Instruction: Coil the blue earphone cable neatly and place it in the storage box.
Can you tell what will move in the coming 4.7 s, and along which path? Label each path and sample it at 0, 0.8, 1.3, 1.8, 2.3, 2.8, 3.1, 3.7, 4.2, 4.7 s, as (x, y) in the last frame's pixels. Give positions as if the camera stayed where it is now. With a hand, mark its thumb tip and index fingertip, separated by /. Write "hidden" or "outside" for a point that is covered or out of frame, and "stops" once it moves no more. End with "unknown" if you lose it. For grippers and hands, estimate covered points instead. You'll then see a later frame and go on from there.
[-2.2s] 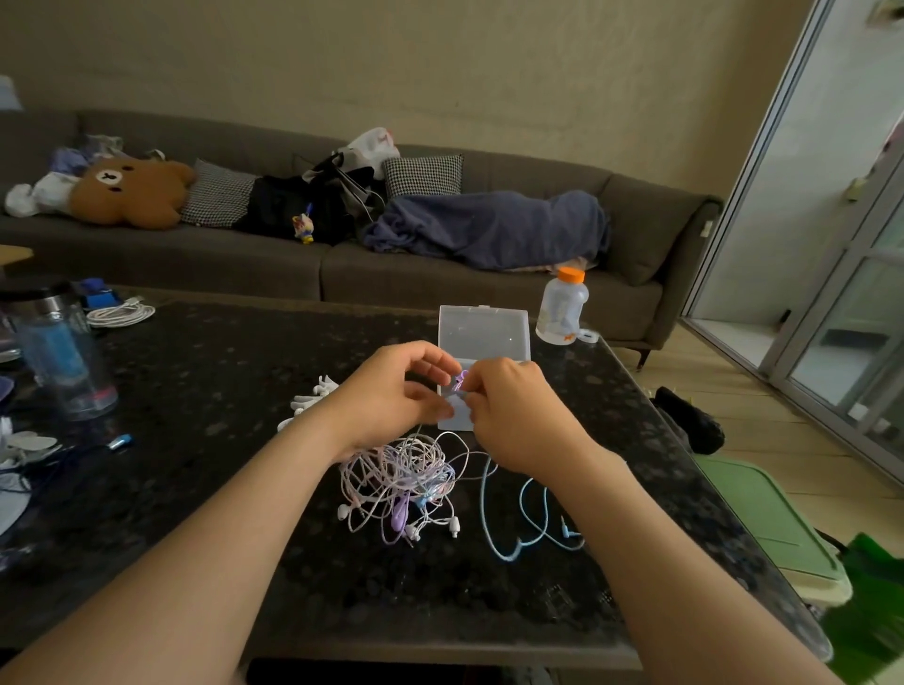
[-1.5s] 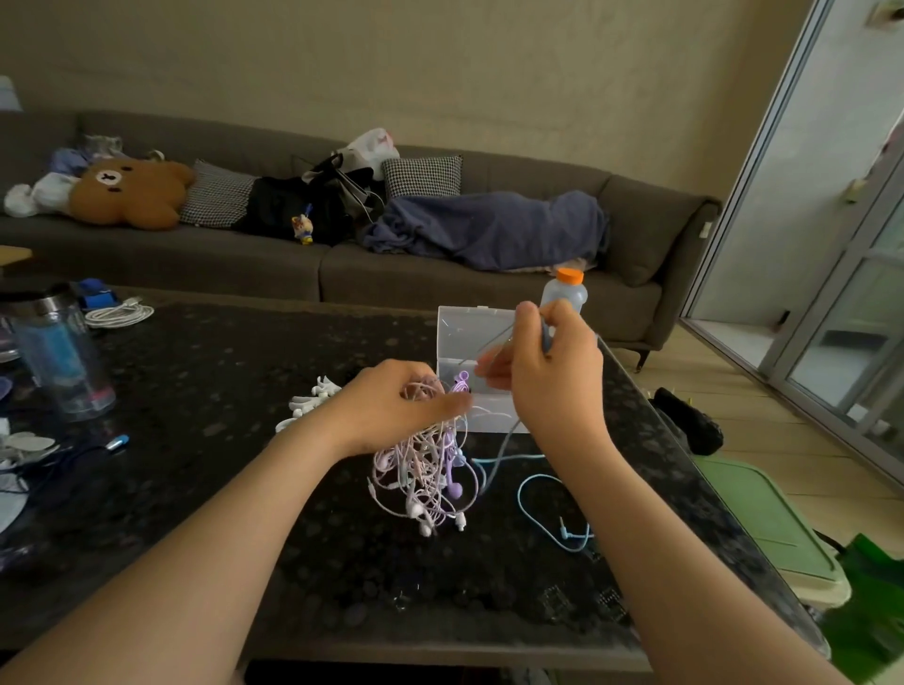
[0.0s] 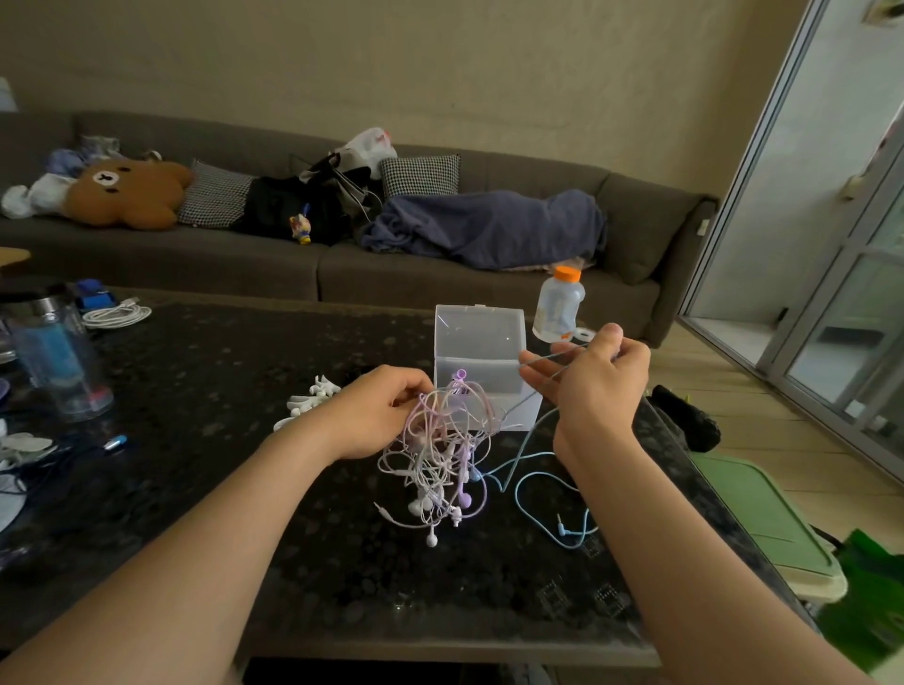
light blue earphones: (534, 466) (538, 488) (536, 487) (538, 489) (538, 488) (535, 483) (539, 489) stops
tangled bunch of white and purple earphones: (439, 452) (425, 453) (435, 436) (438, 426) (432, 426) (431, 419) (421, 427) (415, 462) (408, 480) (389, 463)
left hand: (428, 406)/(443, 414) (414, 405)/(406, 408) (438, 417)/(440, 403) (426, 400)/(423, 376) (405, 391)/(398, 376) (395, 395)/(394, 378) (396, 387)/(367, 393) (459, 422)/(460, 403) (469, 437)/(472, 402) (412, 372)/(428, 394)
right hand: (616, 328)/(597, 332) (472, 407)/(469, 412) (495, 375)/(490, 376) (498, 381)/(497, 367) (490, 394)/(493, 381) (499, 383)/(479, 394) (494, 398)/(493, 394) (496, 352)/(488, 358) (522, 330)/(519, 335) (537, 387)/(544, 381)

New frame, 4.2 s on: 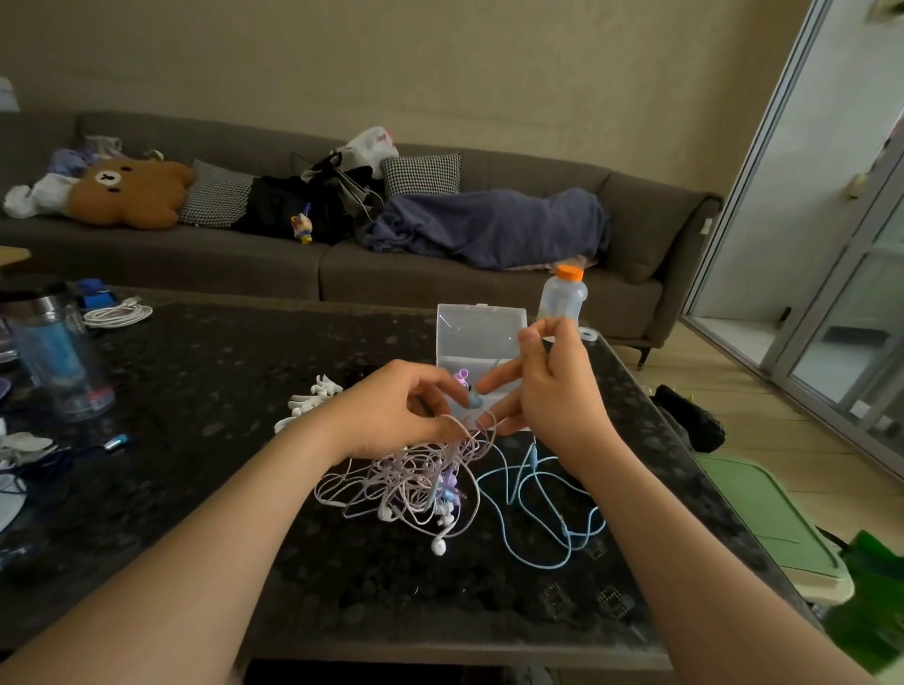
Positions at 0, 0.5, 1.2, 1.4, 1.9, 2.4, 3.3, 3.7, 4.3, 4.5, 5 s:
light blue earphones: (534, 487) (536, 492) (529, 507) stops
tangled bunch of white and purple earphones: (410, 480) (390, 464) (388, 475) (392, 489) (417, 489) (427, 504) (424, 493) (426, 505) (423, 495) (419, 500) (430, 509)
left hand: (472, 437)/(474, 402) (414, 372)/(430, 394) (424, 351)/(413, 438) (446, 441)/(436, 416) (457, 446)/(447, 401) (458, 385)/(462, 418) (458, 393)/(472, 401) (442, 408)/(470, 403) (446, 383)/(449, 414) (448, 389)/(454, 399) (458, 399)/(473, 391)
right hand: (525, 329)/(522, 334) (540, 387)/(547, 381) (466, 414)/(456, 427) (459, 394)/(447, 412) (506, 328)/(490, 335) (495, 343)/(478, 348) (509, 361)/(500, 362) (507, 369)/(499, 375) (449, 376)/(453, 394) (454, 364)/(453, 387) (471, 355)/(473, 373)

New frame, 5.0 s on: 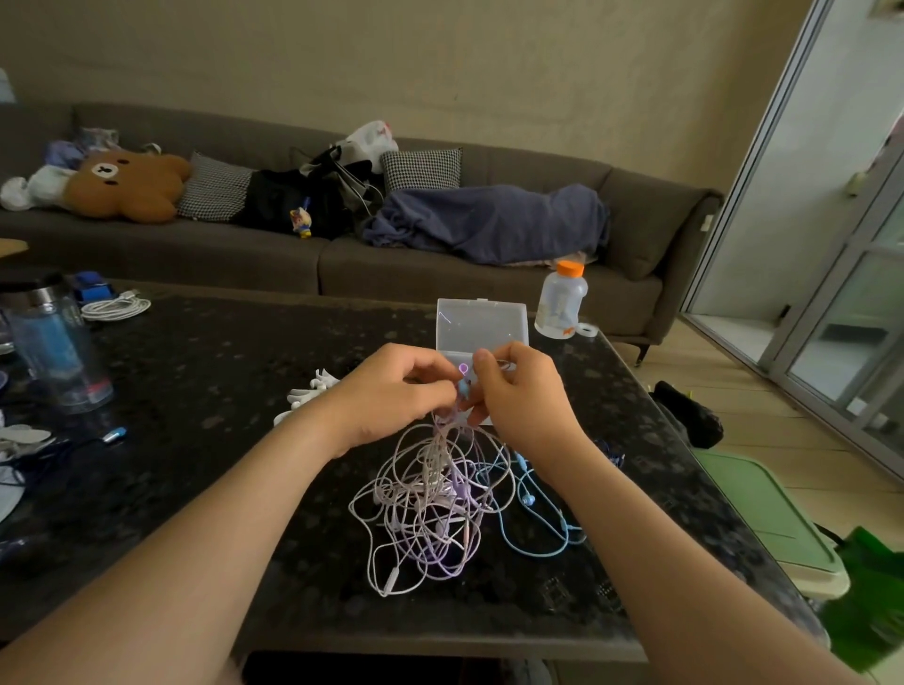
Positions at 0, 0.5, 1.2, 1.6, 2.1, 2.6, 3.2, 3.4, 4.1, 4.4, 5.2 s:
light blue earphones: (528, 494) (527, 492) (529, 490) (528, 484) (519, 477) (539, 476) (552, 465) (545, 475) (536, 475) (536, 458) (512, 478)
tangled bunch of white and purple earphones: (431, 501) (429, 496) (391, 492) (407, 492) stops
left hand: (458, 392)/(474, 385) (447, 382)/(442, 380) (424, 417)/(412, 426) (512, 457)/(510, 465) (492, 392)/(518, 392) (490, 364)/(491, 333) (492, 355)/(492, 379) (490, 336)/(514, 348) (449, 389)/(492, 350) (455, 395)/(500, 398) (457, 368)/(479, 339)
right hand: (472, 349)/(473, 367) (479, 348)/(480, 364) (532, 325)/(512, 335) (547, 323)/(516, 322) (525, 351)/(501, 336) (531, 353)/(514, 386) (589, 342)/(577, 345) (526, 364)/(533, 388) (485, 384)/(484, 393) (516, 353)/(514, 340) (476, 406)/(465, 421)

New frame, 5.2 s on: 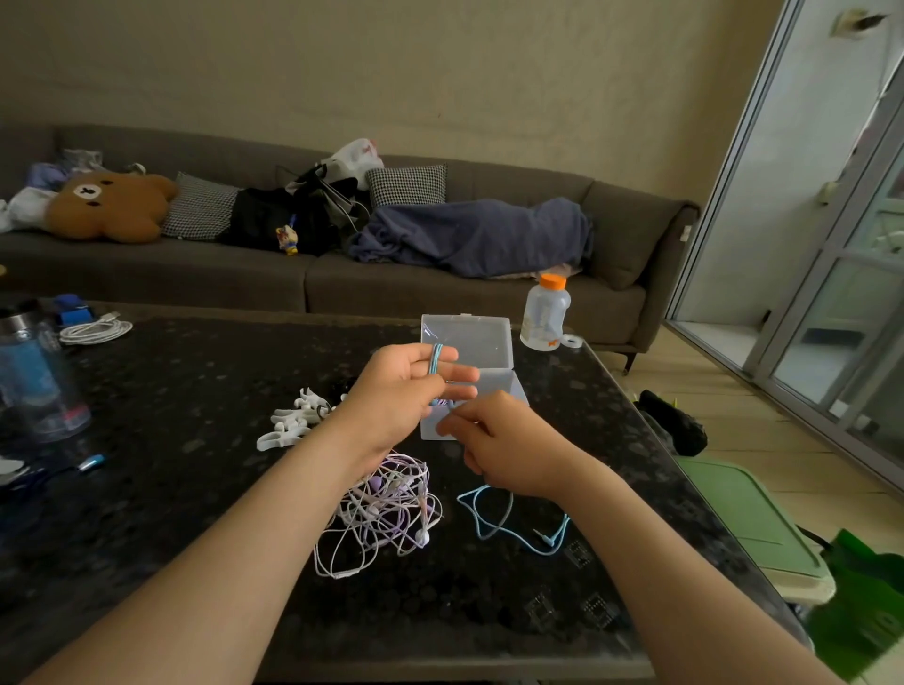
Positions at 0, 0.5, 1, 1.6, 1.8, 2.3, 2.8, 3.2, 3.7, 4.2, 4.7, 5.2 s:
light blue earphones: (494, 494) (501, 458) (484, 396) (460, 386) (472, 386) (470, 376) (451, 384) (476, 390) (445, 364) (469, 388) (452, 364) (469, 393)
left hand: (438, 385)/(459, 356) (439, 410)/(474, 386) (462, 397)/(503, 380) (431, 404)/(470, 362) (441, 407)/(483, 376) (443, 409)/(490, 366) (420, 410)/(471, 373) (452, 418)/(492, 396) (430, 387)/(461, 347) (445, 406)/(488, 387) (433, 388)/(466, 342) (446, 412)/(490, 395)
right hand: (457, 423)/(448, 438) (480, 367)/(472, 396) (506, 366)/(494, 400) (472, 368)/(467, 411) (516, 351)/(503, 367) (482, 391)/(468, 414) (472, 384)/(464, 410) (501, 346)/(497, 384) (453, 407)/(458, 445) (507, 353)/(495, 379) (459, 406)/(457, 438) (520, 346)/(498, 370)

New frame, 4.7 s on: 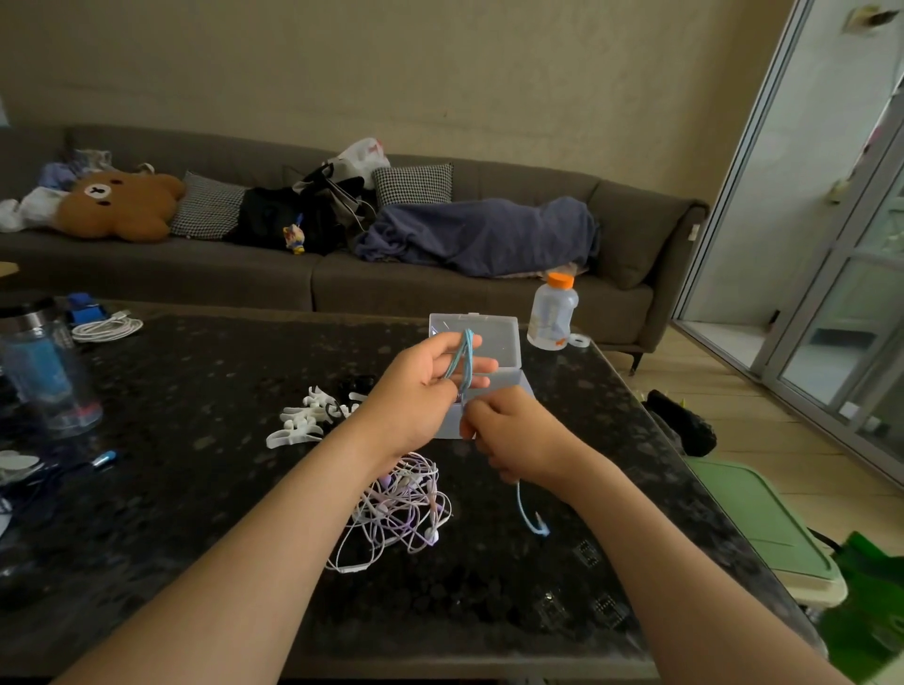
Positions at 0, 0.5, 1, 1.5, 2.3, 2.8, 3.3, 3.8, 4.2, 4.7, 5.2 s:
light blue earphones: (462, 363) (479, 392) (463, 364) (458, 400) (444, 373) (356, 362) (341, 362) (355, 354) (414, 358) (442, 364) (439, 366)
black plastic clip: hidden hidden hidden hidden hidden hidden hidden (403, 343) (423, 359) (457, 367) (463, 367)
left hand: (443, 387)/(476, 341) (456, 411)/(500, 394) (445, 387)/(475, 342) (444, 415)/(477, 407) (435, 339)/(460, 363) (332, 341)/(351, 354) (316, 346)/(331, 358) (334, 336)/(344, 345) (403, 345)/(417, 370) (435, 351)/(446, 372) (430, 352)/(443, 360)
right hand: (469, 405)/(467, 437) (530, 345)/(508, 369) (463, 402)/(454, 430) (476, 379)/(470, 368) (461, 341)/(448, 330) (421, 382)/(408, 359) (340, 429)/(352, 419) (404, 361)/(407, 331) (431, 368)/(417, 339) (433, 378)/(446, 347) (440, 366)/(447, 353)

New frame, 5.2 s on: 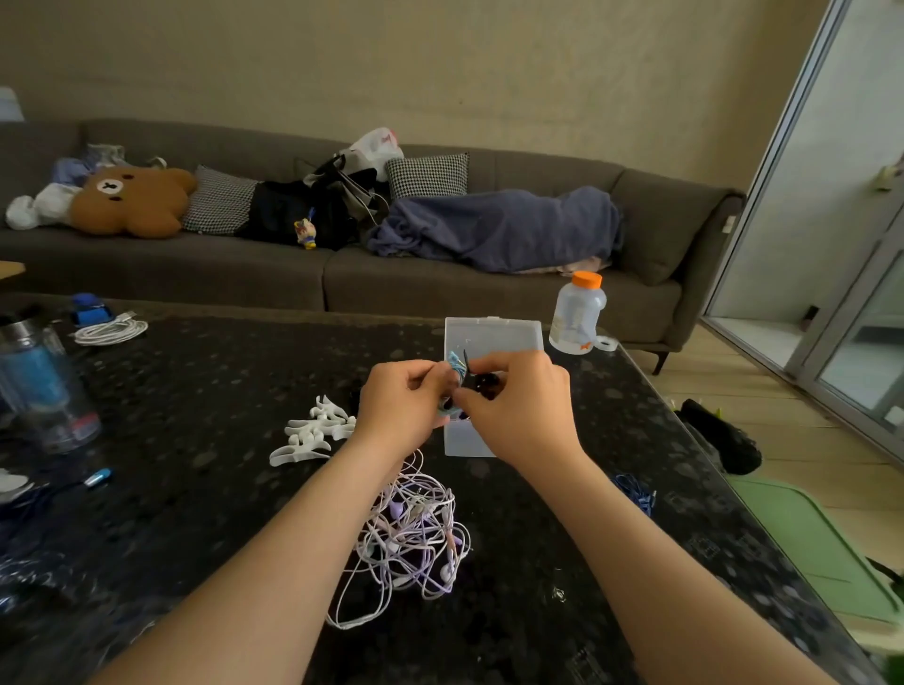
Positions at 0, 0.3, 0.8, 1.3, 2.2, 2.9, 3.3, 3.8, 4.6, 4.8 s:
light blue earphones: (456, 381) (460, 391) (452, 382) (465, 381) (473, 386) (492, 382) (482, 372) (494, 369) hidden hidden
black plastic clip: (483, 383) (492, 361) (479, 375) (479, 389) (469, 373) (482, 362) (477, 361) (491, 362) hidden hidden
left hand: (446, 365)/(461, 374) (449, 367)/(460, 378) (442, 359)/(460, 374) (453, 359)/(471, 373) (481, 374)/(488, 368) (485, 359)/(501, 375) (466, 352)/(478, 362) (486, 352)/(492, 358) (497, 400)/(481, 384) (496, 394)/(483, 388)
right hand: (457, 382)/(465, 367) (480, 364)/(481, 329) (460, 382)/(465, 348) (461, 394)/(454, 365) (458, 402)/(470, 341) (475, 387)/(496, 329) (504, 385)/(513, 337) (534, 372)/(522, 355) (544, 395)/(535, 380) (537, 396)/(527, 386)

